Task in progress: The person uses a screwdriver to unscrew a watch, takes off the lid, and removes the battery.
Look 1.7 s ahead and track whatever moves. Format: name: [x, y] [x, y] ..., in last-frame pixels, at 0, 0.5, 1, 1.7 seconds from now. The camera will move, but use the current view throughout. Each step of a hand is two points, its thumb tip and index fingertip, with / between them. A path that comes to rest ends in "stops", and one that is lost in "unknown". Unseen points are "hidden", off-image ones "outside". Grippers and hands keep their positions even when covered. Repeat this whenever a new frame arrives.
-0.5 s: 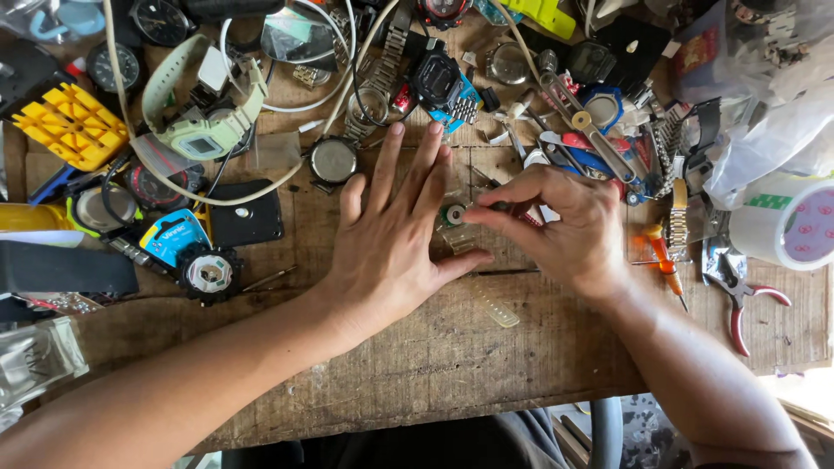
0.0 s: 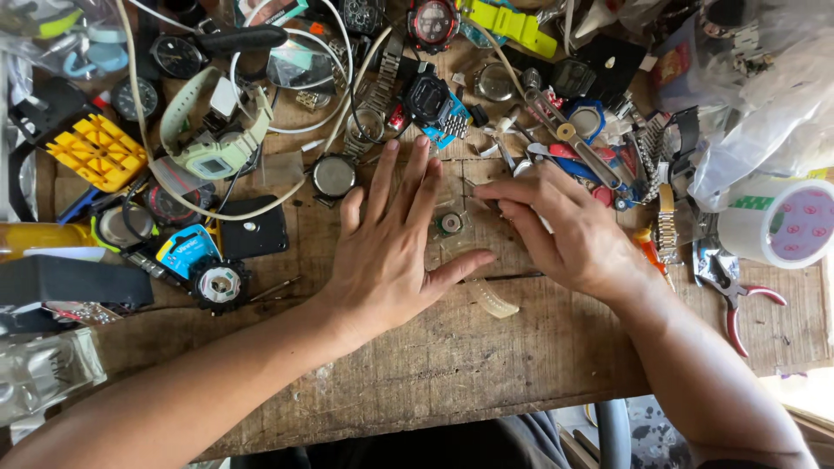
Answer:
translucent plastic digital watch: [451, 225] [449, 240] [486, 192] [487, 194]
left hand: [487, 264]/[436, 157] [469, 240]/[439, 150] [466, 226]/[464, 197] [468, 226]/[466, 196]
right hand: [504, 205]/[486, 184] [469, 250]/[461, 228] [513, 187]/[503, 183] [515, 185]/[505, 188]

